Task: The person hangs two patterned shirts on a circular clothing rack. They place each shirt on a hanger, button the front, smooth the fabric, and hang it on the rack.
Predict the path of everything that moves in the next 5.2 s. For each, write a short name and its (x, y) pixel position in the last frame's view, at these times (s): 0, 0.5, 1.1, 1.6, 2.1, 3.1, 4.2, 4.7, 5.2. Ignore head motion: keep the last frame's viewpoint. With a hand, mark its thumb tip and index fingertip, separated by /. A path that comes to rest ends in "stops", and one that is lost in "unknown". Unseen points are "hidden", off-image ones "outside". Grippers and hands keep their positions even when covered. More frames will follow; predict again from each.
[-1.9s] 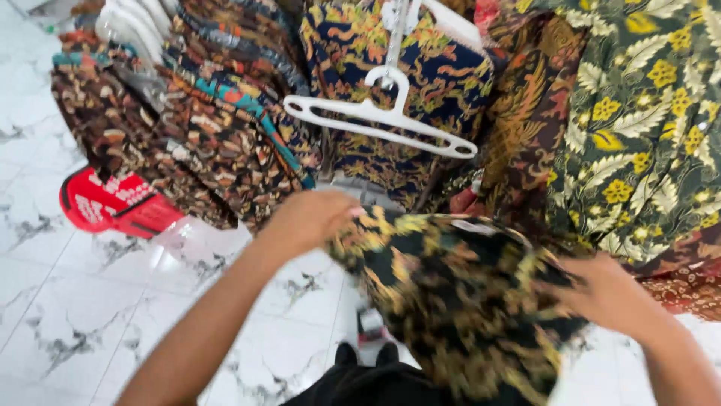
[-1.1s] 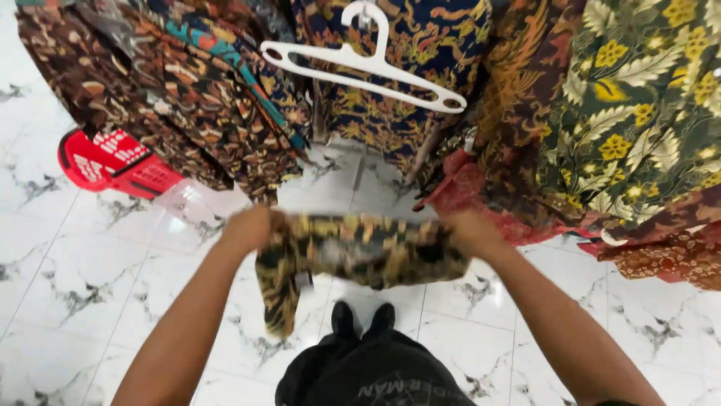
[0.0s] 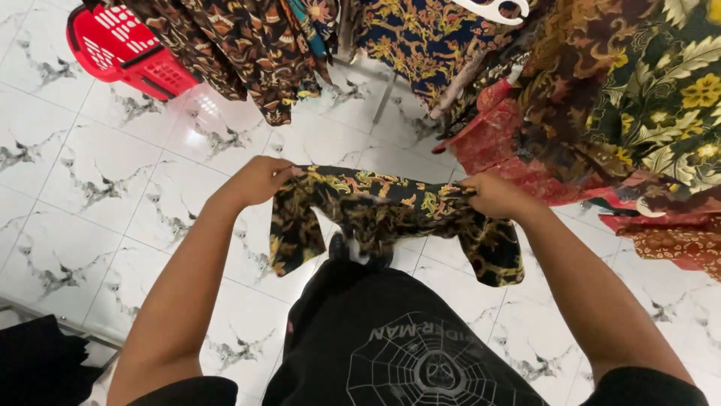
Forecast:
black and gold patterned shirt: (383, 214) (392, 195) (373, 125) (371, 109) (376, 128) (298, 113) (343, 113) (355, 129) (337, 89)
white plastic hanger: (487, 7) (487, 7) (487, 7) (487, 7) (487, 7) outside (403, 123) (393, 110) (372, 84)
left hand: (296, 171)/(298, 173) (291, 175)/(299, 175) (288, 68)/(295, 67) (292, 37)/(312, 33) (323, 72)/(326, 65) (292, 63)/(297, 72) (374, 62)/(372, 65) (361, 80)/(371, 68) (352, 49)/(364, 25)
right hand: (468, 201)/(452, 194) (454, 223)/(452, 212) (486, 84)/(486, 127) (480, 77)/(476, 137) (430, 110)/(437, 107) outside (409, 133)/(404, 139) (390, 104)/(386, 123) (394, 91)/(388, 85)

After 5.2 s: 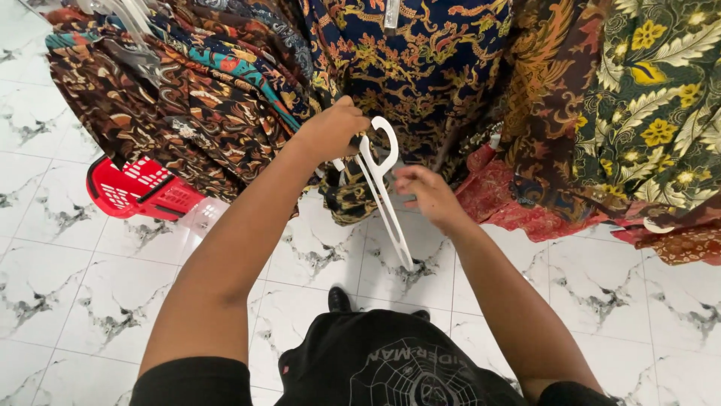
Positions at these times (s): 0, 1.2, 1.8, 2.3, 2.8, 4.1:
black and gold patterned shirt: (349, 186) (394, 187) (414, 211) (435, 184) (423, 177) (370, 110)
white plastic hanger: (375, 171) (356, 164) (394, 139) (428, 139) (431, 145) (387, 72)
left hand: (355, 152)/(362, 132) (336, 140)/(336, 128) (366, 126)/(356, 116) (396, 153)/(384, 149) (399, 163)/(388, 140) (348, 66)/(349, 56)
right hand: (404, 180)/(395, 175) (459, 203)/(454, 200) (500, 199)/(492, 204) (448, 189)/(448, 197) (471, 166)/(484, 144) (428, 65)/(424, 56)

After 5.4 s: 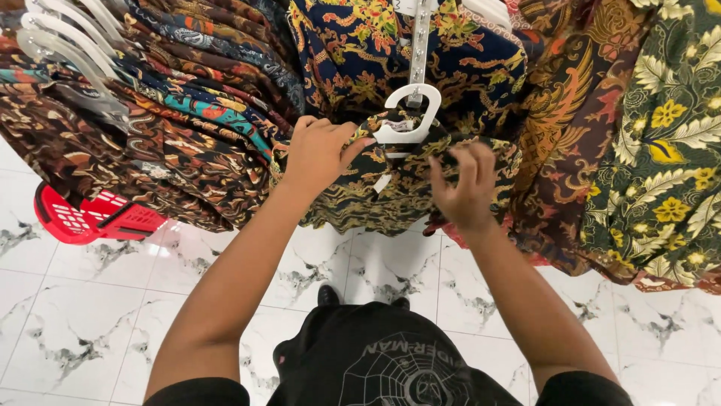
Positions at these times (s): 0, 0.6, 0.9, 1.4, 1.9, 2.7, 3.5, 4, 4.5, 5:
black and gold patterned shirt: (394, 180) (391, 172) (395, 181) (394, 190) (400, 202) (393, 202) (394, 196) (395, 199) stops
left hand: (367, 141)/(354, 137) (355, 203)/(356, 187) (363, 236)/(366, 216) (370, 240)/(372, 233) (376, 272)/(374, 262) (350, 261)/(350, 258) (394, 275)/(393, 273) (396, 280)/(398, 270) (409, 285)/(401, 277) (403, 281)/(399, 278)
right hand: (425, 162)/(442, 155) (389, 188)/(401, 187) (392, 218)/(401, 216) (405, 274)/(401, 277) (418, 290)/(421, 287) (416, 302)/(412, 304) (406, 278)/(407, 278) (404, 281)/(403, 279) (405, 287)/(406, 290) (406, 295)/(408, 293)

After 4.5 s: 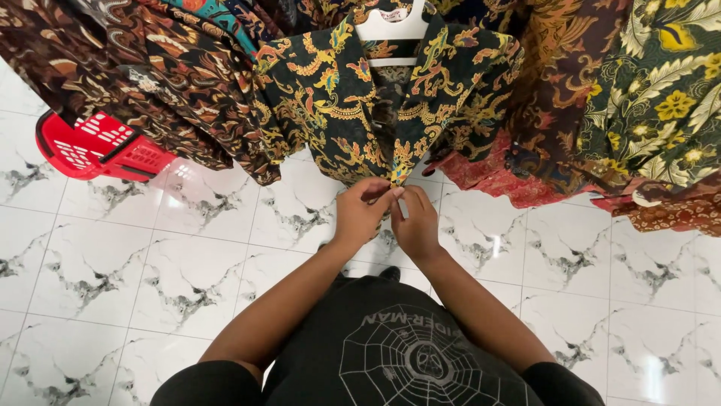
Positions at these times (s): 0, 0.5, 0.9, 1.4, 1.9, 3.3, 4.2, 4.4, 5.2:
left hand: (398, 190)/(391, 184) (391, 185)/(388, 183) (392, 192)/(388, 191) (390, 195)/(377, 191) (393, 195)/(387, 177) (367, 146)/(369, 142) (395, 156)/(398, 152) (395, 155)/(401, 150) (403, 147)/(436, 133)
right hand: (394, 193)/(395, 195) (393, 197)/(396, 194) (389, 202)/(397, 204) (396, 195)/(396, 206) (402, 159)/(411, 143) (415, 168)/(415, 171) (399, 168)/(411, 166) (401, 165)/(413, 161) (407, 158)/(419, 160)

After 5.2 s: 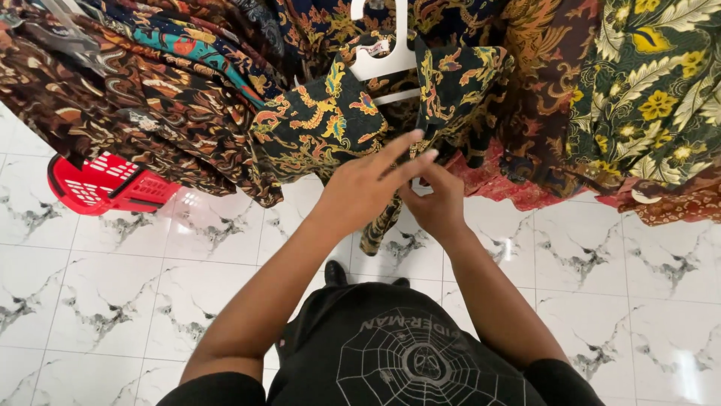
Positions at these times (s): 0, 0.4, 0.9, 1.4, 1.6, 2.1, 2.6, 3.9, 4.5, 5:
black and gold patterned shirt: (377, 118) (384, 121) (383, 121) (384, 121) (384, 123) (378, 132) (364, 119) (380, 142) (389, 138) (385, 138)
left hand: (393, 170)/(422, 154) (398, 168)/(411, 165) (401, 168)/(403, 172) (402, 174)/(407, 174) (400, 171)/(405, 168) (370, 138)/(370, 133) (373, 146)/(378, 143) (400, 127)/(394, 121) (409, 122)/(398, 113) (413, 126)/(429, 79)
right hand: (401, 177)/(412, 178) (420, 171)/(420, 168) (422, 173)/(418, 170) (416, 174)/(412, 183) (412, 176)/(412, 189) (393, 182)/(396, 186) (392, 118)/(409, 116) (414, 143)/(414, 137) (424, 139)/(428, 134) (414, 138)/(424, 135)

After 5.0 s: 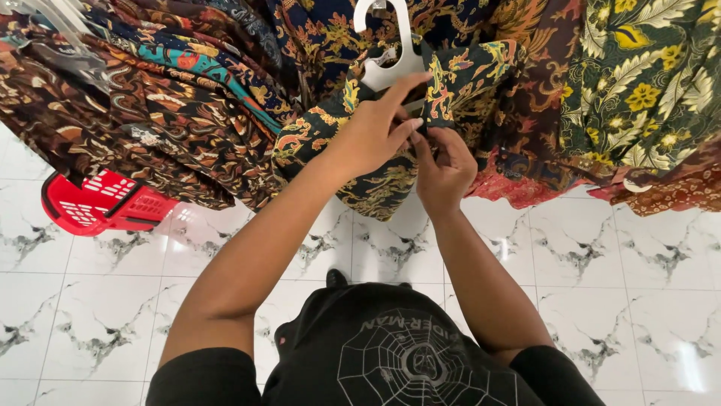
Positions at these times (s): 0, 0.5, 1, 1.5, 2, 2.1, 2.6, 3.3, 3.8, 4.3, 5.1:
black and gold patterned shirt: (389, 138) (389, 133) (400, 121) (399, 118) (392, 119) (386, 116) (376, 112) (381, 120) (361, 134) (377, 145) (356, 117)
left hand: (415, 124)/(430, 78) (395, 126)/(416, 118) (408, 135)/(408, 124) (409, 127)/(418, 112) (399, 131)/(411, 121) (380, 121)/(391, 108) (346, 56)/(344, 43) (263, 109)/(269, 98) (208, 165)/(208, 166) (195, 184)/(198, 185) (233, 218)/(228, 237)
right hand: (416, 136)/(425, 133) (426, 129)/(432, 126) (437, 126)/(437, 119) (433, 132)/(431, 125) (411, 143)/(415, 149) (406, 151)/(417, 158) (421, 61)/(427, 39) (497, 103)/(504, 104) (504, 166)/(517, 178) (503, 214)/(509, 199) (285, 194)/(286, 211)

